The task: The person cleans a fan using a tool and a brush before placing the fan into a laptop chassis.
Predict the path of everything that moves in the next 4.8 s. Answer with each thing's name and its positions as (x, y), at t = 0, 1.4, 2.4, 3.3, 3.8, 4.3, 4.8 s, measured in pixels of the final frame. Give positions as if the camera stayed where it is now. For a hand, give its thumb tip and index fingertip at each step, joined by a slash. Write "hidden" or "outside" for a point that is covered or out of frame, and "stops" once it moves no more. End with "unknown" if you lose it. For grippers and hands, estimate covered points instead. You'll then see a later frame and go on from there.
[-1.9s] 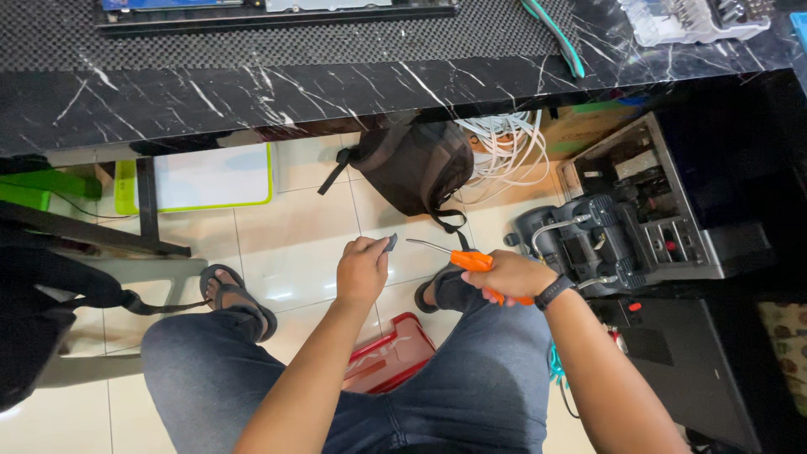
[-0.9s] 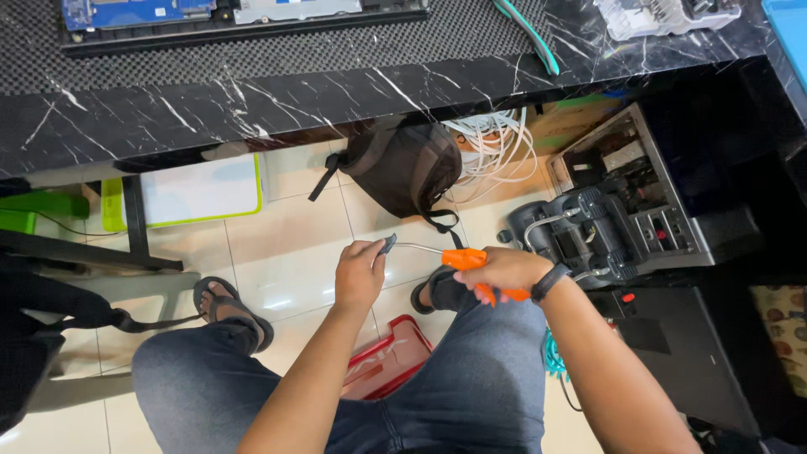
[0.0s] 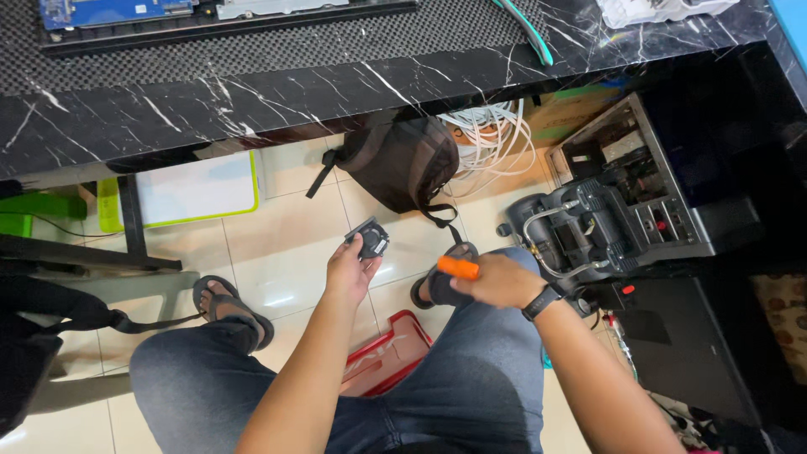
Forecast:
black laptop cooling fan: (369, 238) (354, 252) (342, 241) (364, 238) (369, 233) (369, 228) (374, 237)
orange air blow gun: (462, 269) (448, 279) (451, 269) (464, 273) (468, 271) (471, 266) (472, 266)
left hand: (359, 233)/(361, 240) (345, 248)/(381, 231) (334, 233)/(372, 217) (350, 252)/(357, 238) (357, 250)/(362, 236) (360, 245)/(369, 236) (359, 254)/(374, 252)
right hand: (455, 286)/(472, 293) (436, 285)/(454, 295) (443, 283)/(454, 291) (450, 300)/(462, 304) (452, 297)/(462, 310) (454, 294)/(463, 305) (460, 288)/(473, 300)

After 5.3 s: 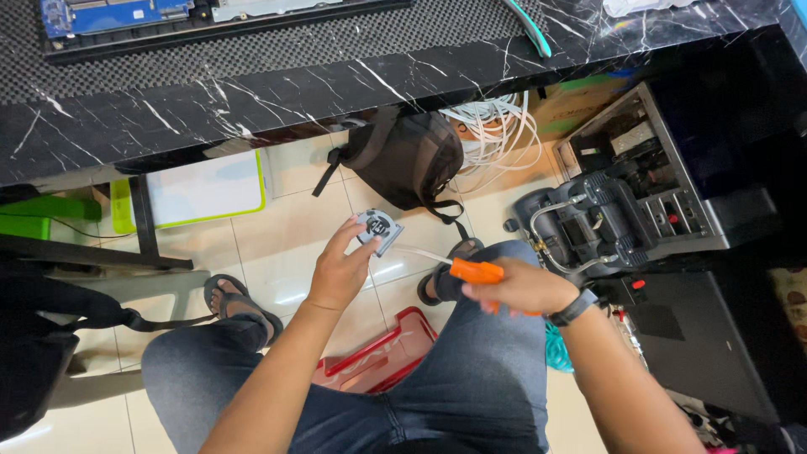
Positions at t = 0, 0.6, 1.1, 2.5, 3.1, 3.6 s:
black laptop cooling fan: (378, 230) (374, 233) (390, 229) (402, 230) (398, 234) (331, 313)
orange air blow gun: (479, 271) (482, 271) (473, 283) (511, 277) (681, 227) (677, 208)
left hand: (367, 247)/(379, 243) (373, 243)/(367, 228) (384, 230)/(372, 219) (399, 227)/(395, 218) (394, 241)/(390, 223) (324, 314)/(333, 304)
right hand: (466, 293)/(481, 304) (468, 296)/(482, 307) (462, 293)/(476, 299) (498, 296)/(508, 304) (661, 224)/(676, 213) (667, 204)/(661, 210)

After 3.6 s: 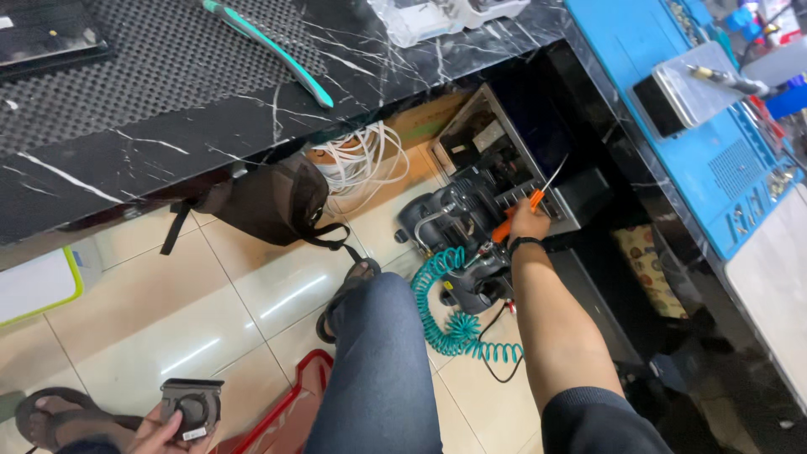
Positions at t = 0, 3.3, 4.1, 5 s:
black laptop cooling fan: (192, 407) outside outside outside

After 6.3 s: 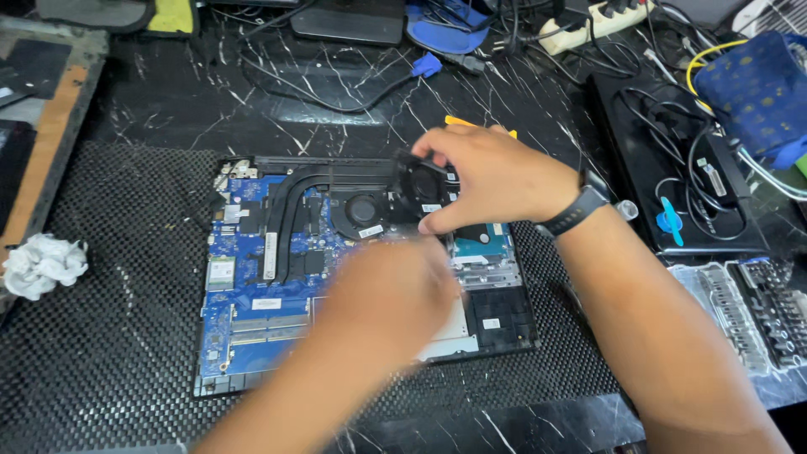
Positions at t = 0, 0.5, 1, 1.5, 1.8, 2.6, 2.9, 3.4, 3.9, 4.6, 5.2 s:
black laptop cooling fan: (422, 187) (403, 172) (394, 169) (397, 170) (401, 170) (398, 164) (397, 164) (394, 163) (400, 169) (400, 177) (406, 176)
left hand: (435, 276)/(432, 303) (385, 171)/(377, 135) (378, 165)/(371, 127) (380, 166)/(374, 130) (382, 168)/(378, 131) (378, 161)/(374, 122) (379, 162)/(374, 123) (376, 163)/(374, 123) (381, 175)/(382, 134) (380, 175)/(378, 131) (385, 174)/(385, 129)
right hand: (428, 234)/(415, 162) (431, 193)/(420, 157) (450, 231)/(436, 232) (451, 224)/(441, 228) (445, 214)/(439, 214) (452, 226)/(433, 230) (450, 236)/(432, 238) (441, 219)/(429, 220) (434, 199)/(431, 196) (429, 208)/(435, 198) (430, 206)/(439, 196)

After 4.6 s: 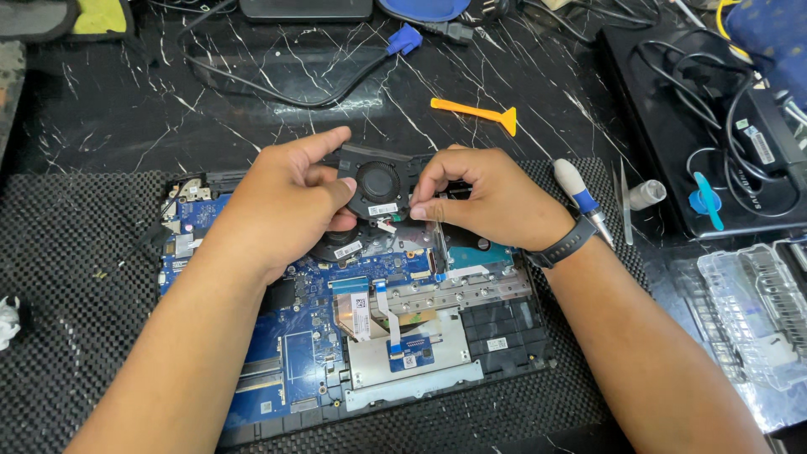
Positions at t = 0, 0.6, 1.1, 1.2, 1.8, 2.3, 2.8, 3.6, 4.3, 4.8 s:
black laptop cooling fan: (377, 182) (383, 181) (379, 181) (378, 181) (382, 186) (384, 186) (382, 188) (396, 200) (402, 215) (401, 217)
left hand: (351, 184)/(347, 129) (356, 183)/(355, 126) (352, 184)/(346, 136) (355, 183)/(347, 138) (361, 185)/(357, 140) (362, 187)/(360, 139) (361, 186)/(361, 137) (370, 210)/(376, 166) (353, 210)/(359, 175) (302, 198)/(314, 171)
right hand: (413, 215)/(419, 204) (415, 213)/(424, 201) (415, 212)/(407, 203) (412, 216)/(402, 203) (407, 225)/(404, 217) (412, 230)/(413, 229) (414, 226)/(410, 231) (428, 223)/(419, 213) (412, 179)/(403, 191) (413, 184)/(406, 195)

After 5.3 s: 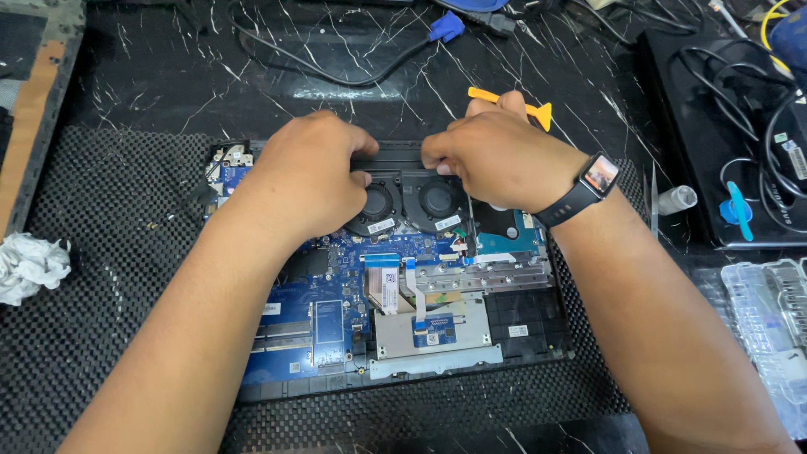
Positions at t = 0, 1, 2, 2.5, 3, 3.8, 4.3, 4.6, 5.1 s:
left hand: (355, 172)/(362, 151) (371, 174)/(374, 147) (436, 229)/(440, 169) (444, 234)/(436, 172) (430, 227)/(428, 184) (431, 230)/(429, 181) (408, 227)/(427, 181) (409, 235)/(417, 184) (414, 230)/(416, 188)
right hand: (449, 171)/(440, 177) (433, 237)/(431, 170) (476, 169)/(458, 164) (480, 166)/(466, 169) (483, 167)/(470, 169) (483, 167)/(467, 171) (481, 173)/(471, 171) (459, 185)/(452, 167) (455, 203)/(453, 175)

